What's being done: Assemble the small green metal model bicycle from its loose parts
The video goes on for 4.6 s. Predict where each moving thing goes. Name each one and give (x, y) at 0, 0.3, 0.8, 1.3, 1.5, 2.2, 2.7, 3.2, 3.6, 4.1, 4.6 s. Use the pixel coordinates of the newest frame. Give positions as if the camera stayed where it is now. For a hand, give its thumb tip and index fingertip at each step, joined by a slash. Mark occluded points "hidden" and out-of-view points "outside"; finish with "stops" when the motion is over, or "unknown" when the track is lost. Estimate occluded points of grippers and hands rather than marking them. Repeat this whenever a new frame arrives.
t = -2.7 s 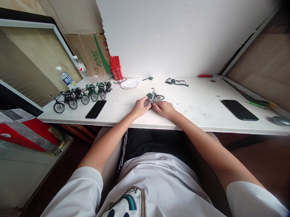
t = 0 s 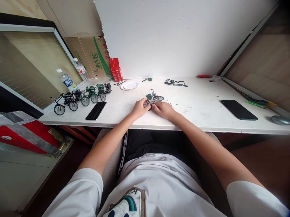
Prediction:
right hand: (153, 105)/(155, 111) (153, 106)/(155, 111) (153, 105)/(155, 111) (153, 106)/(155, 111) (153, 106)/(155, 110) (154, 105)/(155, 110) (153, 105)/(155, 108) (156, 102)/(155, 104) (158, 100)/(156, 102) (156, 100)/(155, 101) (155, 101)/(154, 101)

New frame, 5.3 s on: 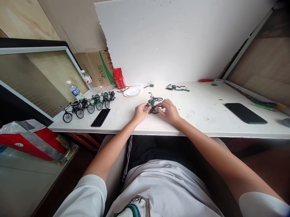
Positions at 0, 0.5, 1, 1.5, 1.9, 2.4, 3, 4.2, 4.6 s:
right hand: (157, 107)/(156, 107) (156, 108)/(155, 108) (157, 108)/(156, 108) (157, 108)/(157, 108) (157, 108)/(156, 108) (156, 109)/(154, 109) (157, 107)/(160, 112) (156, 106)/(159, 113) (156, 105)/(157, 112)

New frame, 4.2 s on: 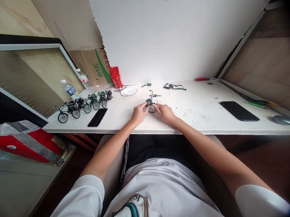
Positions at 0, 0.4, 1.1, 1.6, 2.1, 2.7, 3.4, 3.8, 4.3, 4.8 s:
green model bicycle under assembly: (150, 102) (150, 102) (143, 97) stops
small dark rectangular kickstand: hidden hidden (166, 111) (166, 111) (166, 111) (166, 111) (166, 111) (163, 110) (155, 109) hidden
left hand: (151, 107)/(151, 103) (151, 107)/(151, 103) (143, 100)/(142, 100) stops
right hand: (153, 105)/(156, 113) (153, 104)/(154, 112) (169, 104)/(169, 105) (152, 112)/(152, 107) (152, 114)/(152, 109) (169, 105)/(166, 106) (166, 109)/(162, 110) (163, 108)/(162, 108) (155, 108)/(153, 110) (153, 109)/(150, 111)

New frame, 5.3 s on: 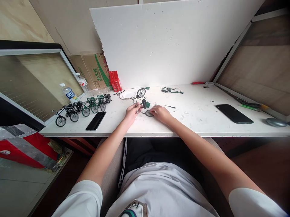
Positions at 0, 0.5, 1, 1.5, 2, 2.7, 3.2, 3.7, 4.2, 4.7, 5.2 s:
left hand: (141, 105)/(139, 104) (142, 105)/(140, 104) (142, 105)/(140, 104) (142, 105)/(140, 104) (142, 105)/(140, 104) (142, 105)/(140, 104) (142, 105)/(140, 104) (143, 106)/(141, 105) (143, 106)/(141, 105) (145, 108)/(144, 105) (147, 109)/(145, 106)
right hand: (152, 112)/(149, 113) (153, 111)/(149, 114) (154, 113)/(150, 114) (152, 113)/(149, 115) (151, 112)/(148, 113) (151, 113)/(149, 113) (148, 117)/(150, 113) (149, 117)/(149, 114) (148, 116)/(150, 114) (150, 110)/(150, 110) (151, 108)/(153, 108)

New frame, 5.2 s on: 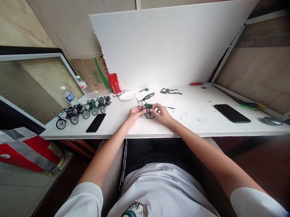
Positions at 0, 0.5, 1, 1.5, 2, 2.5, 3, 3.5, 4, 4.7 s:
green model bicycle under assembly: (146, 104) (147, 103) (144, 105) (143, 105) (141, 106) (139, 104) (139, 104) (141, 106) stops
loose spoked model wheel: (150, 115) (150, 115) (150, 115) (150, 115) (150, 115) (150, 115) (150, 110) stops
left hand: (147, 110)/(145, 107) (145, 107)/(141, 104) (150, 112)/(147, 108) (148, 111)/(146, 106) (147, 109)/(144, 106) (144, 107)/(141, 105) (143, 106)/(139, 104) (146, 108)/(144, 107) (147, 107)/(145, 109) (148, 108)/(146, 109)
right hand: (150, 109)/(152, 110) (151, 109)/(152, 109) (150, 112)/(150, 113) (149, 112)/(149, 113) (150, 114)/(147, 113) (149, 115)/(152, 114) (150, 112)/(152, 109) stops

